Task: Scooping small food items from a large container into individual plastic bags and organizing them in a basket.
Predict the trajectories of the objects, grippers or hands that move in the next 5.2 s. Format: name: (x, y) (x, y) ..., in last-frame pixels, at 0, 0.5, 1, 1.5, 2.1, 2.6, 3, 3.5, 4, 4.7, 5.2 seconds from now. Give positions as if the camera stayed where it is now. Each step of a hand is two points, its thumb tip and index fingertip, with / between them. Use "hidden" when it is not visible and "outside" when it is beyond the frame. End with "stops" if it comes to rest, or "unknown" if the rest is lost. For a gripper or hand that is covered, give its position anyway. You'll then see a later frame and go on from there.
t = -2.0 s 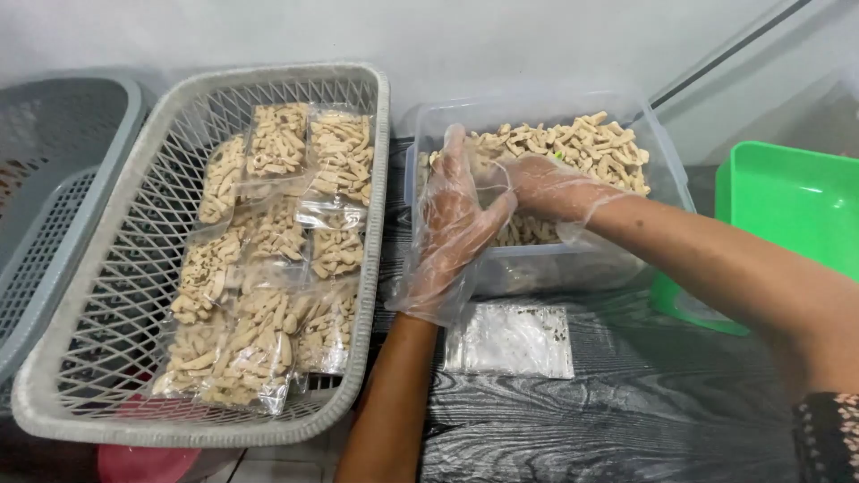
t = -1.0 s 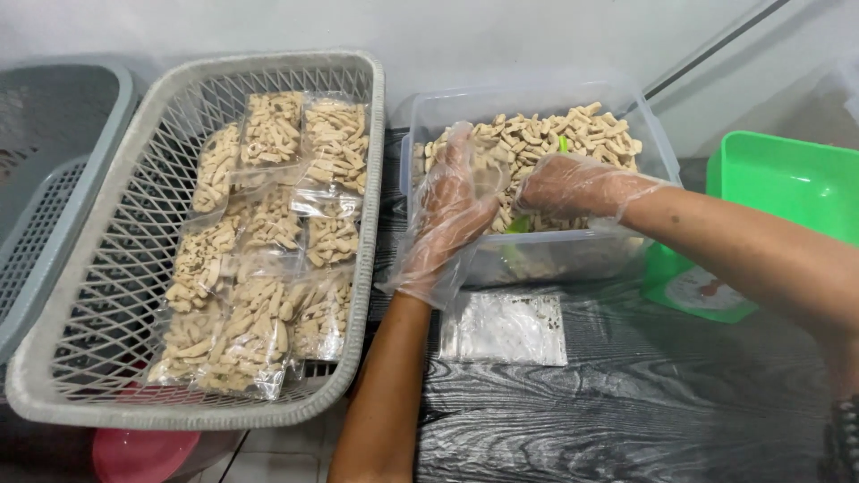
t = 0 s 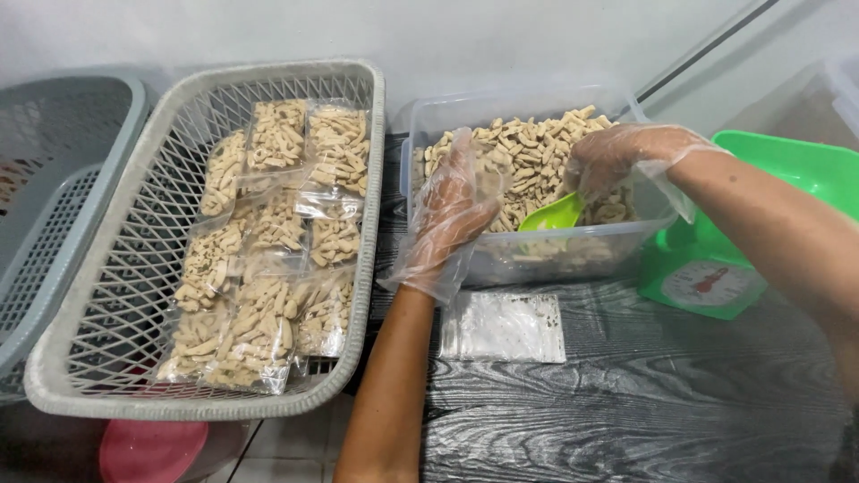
lime green plastic scoop: (564, 209) (584, 147) (507, 134) (508, 200) (518, 215) (555, 213) (565, 198) (558, 119) (543, 95) (472, 178) (501, 214)
small clear plastic snack bag: (481, 182) (478, 184) (481, 185) (465, 173) (465, 171) (472, 175) (471, 180) (479, 185) (474, 192) (465, 173) (465, 178)
left hand: (503, 186)/(473, 126) (506, 174)/(471, 134) (512, 193)/(461, 132) (489, 172)/(435, 117) (487, 175)/(430, 108) (492, 184)/(447, 119) (495, 192)/(451, 125) (502, 192)/(454, 131) (502, 193)/(467, 131) (489, 175)/(434, 115) (487, 177)/(436, 119)
right hand: (588, 209)/(579, 186) (616, 142)/(609, 128) (557, 129)/(574, 159) (542, 189)/(523, 194) (530, 205)/(534, 209) (568, 213)/(562, 198) (586, 180)/(586, 180) (605, 93)/(581, 108) (537, 135)/(554, 136) (518, 185)/(500, 188) (519, 195)/(525, 204)

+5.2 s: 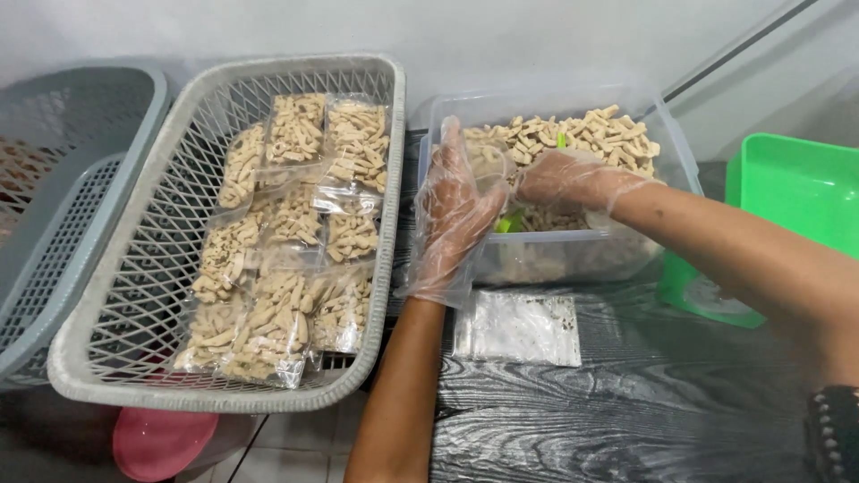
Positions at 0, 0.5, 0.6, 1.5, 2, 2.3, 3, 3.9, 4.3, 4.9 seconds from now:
lime green plastic scoop: (518, 212) (576, 216) (580, 216) (578, 114) (537, 106) (539, 156) (543, 221) (589, 197) (597, 113) (589, 113)
left hand: (506, 173)/(456, 114) (509, 181)/(462, 117) (509, 181)/(462, 118) (511, 180)/(464, 119) (510, 183)/(463, 122) (504, 183)/(459, 120) (509, 184)/(466, 121) (509, 186)/(467, 123) (509, 182)/(468, 123) (526, 170)/(477, 123)
right hand: (537, 193)/(543, 202) (594, 225)/(577, 204) (597, 225)/(577, 200) (615, 111)/(603, 109) (570, 106)/(583, 139) (573, 157)/(568, 157) (557, 210)/(560, 219) (607, 179)/(604, 174) (620, 103)/(616, 100) (576, 115)/(578, 148)

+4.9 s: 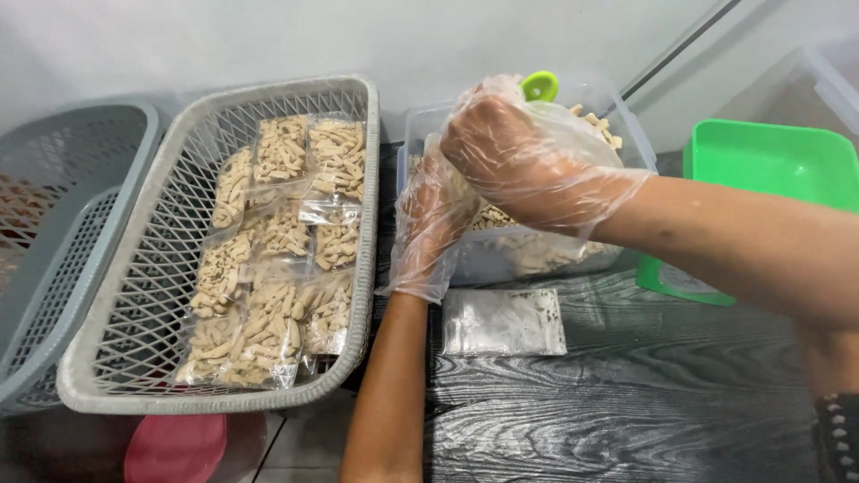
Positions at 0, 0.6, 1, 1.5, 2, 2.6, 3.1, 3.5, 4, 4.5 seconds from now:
lime green plastic scoop: (521, 107) (498, 194) (506, 215) (553, 208) (557, 119) (491, 117) (533, 220) (543, 231) stops
small clear plastic snack bag: (456, 188) (457, 178) (461, 180) (462, 180) (464, 179) (465, 182) (465, 175) (469, 177) (476, 168) (478, 167)
left hand: (490, 168)/(443, 129) (483, 184)/(434, 131) (482, 181)/(435, 128) (479, 183)/(435, 129) (480, 189)/(438, 132) (485, 181)/(437, 132) (483, 185)/(441, 129) (488, 186)/(441, 129) (506, 188)/(446, 120) (509, 201)/(471, 152)
right hand: (520, 112)/(525, 141) (530, 197)/(522, 193) (498, 197)/(500, 207) (561, 198)/(558, 193) (580, 119)/(573, 108) (536, 101)/(531, 119) (562, 210)/(547, 202) (483, 152)/(489, 147) (487, 139)/(496, 141) (496, 124)/(512, 144)

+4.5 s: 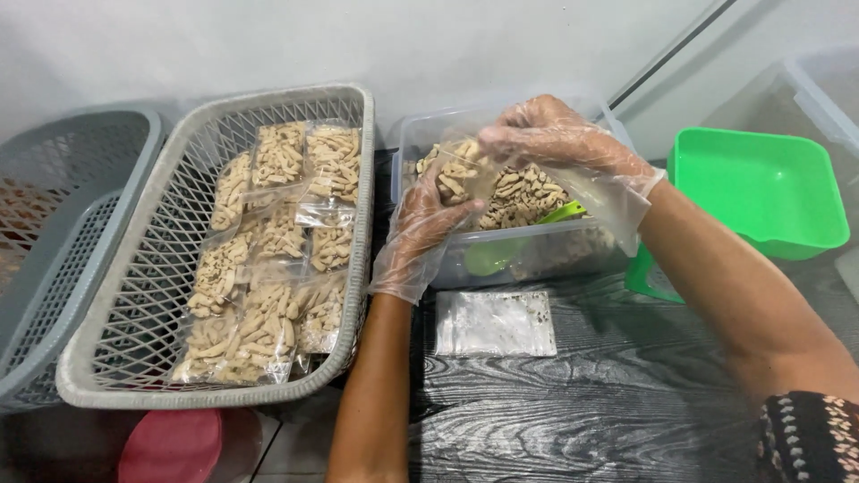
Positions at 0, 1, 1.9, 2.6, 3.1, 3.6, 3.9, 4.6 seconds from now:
left hand: (493, 207)/(458, 160) (482, 190)/(444, 141) (473, 187)/(469, 144) (472, 185)/(461, 144) (479, 190)/(465, 149) (496, 192)/(477, 143) (488, 192)/(468, 147) (478, 189)/(459, 151)
right hand: (479, 133)/(495, 152) (507, 98)/(507, 98) (494, 136)/(495, 141) (509, 156)/(497, 158) (511, 163)/(503, 162) (498, 168)/(488, 155) (497, 170)/(492, 165) (496, 168)/(494, 161)

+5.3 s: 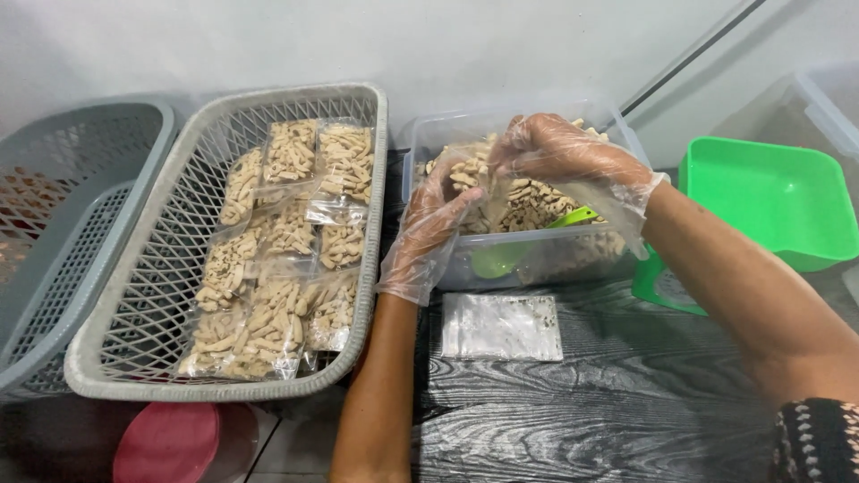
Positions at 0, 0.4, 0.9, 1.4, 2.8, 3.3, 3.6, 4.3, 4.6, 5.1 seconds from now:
small clear plastic snack bag: (476, 182) (478, 186) (479, 188) (484, 193) (567, 160) (762, 121) (829, 156) (788, 211) (788, 211) (780, 202)
left hand: (489, 188)/(474, 153) (488, 186)/(480, 160) (498, 191)/(487, 164) (479, 170)/(475, 157) (547, 219)/(546, 176) (692, 171)/(675, 120) (832, 147)/(795, 88) (710, 255)/(755, 208) (689, 249)/(708, 211) (672, 271)/(668, 239)
right hand: (498, 176)/(495, 169) (503, 194)/(497, 190) (513, 197)/(496, 195) (498, 185)/(501, 184) (614, 91)/(618, 107) outside outside (818, 279)/(845, 238) (820, 273)/(845, 235) (833, 211)/(834, 210)

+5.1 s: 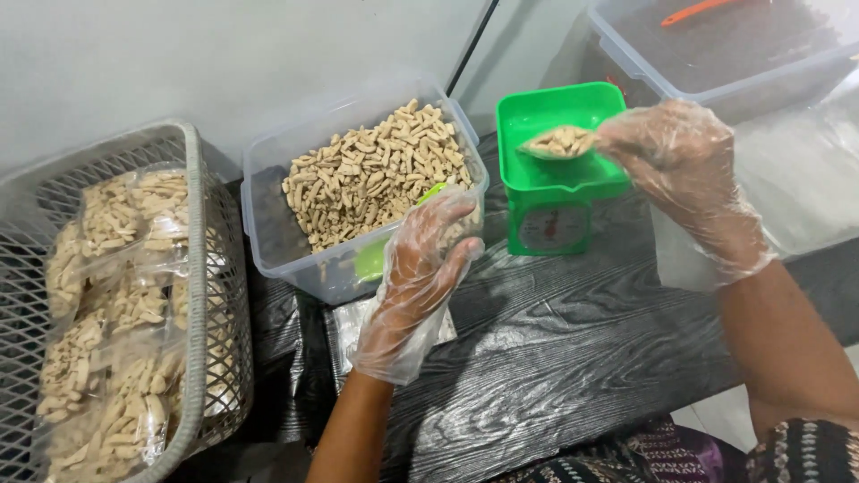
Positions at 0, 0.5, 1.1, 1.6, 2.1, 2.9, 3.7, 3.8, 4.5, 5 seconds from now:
small clear plastic snack bag: (561, 142) (464, 182) (406, 350) (415, 351) (415, 348) (416, 344) (430, 347) stops
left hand: (476, 237)/(470, 206) (387, 295)/(392, 264) (399, 303)/(400, 295) (391, 310)/(397, 301) (382, 309)/(398, 300) (373, 312)/(397, 299) (392, 325)/(388, 311) (398, 321)/(396, 313) (387, 311)/(394, 321) (391, 310)/(392, 326)
right hand: (600, 140)/(600, 138) (513, 173)/(525, 171) (396, 296)/(400, 299) (409, 295)/(417, 308) (412, 295)/(420, 308) (414, 296)/(419, 306) (415, 300)/(419, 306) (413, 299)/(417, 305) (414, 306)/(415, 309) (413, 307)/(413, 312)

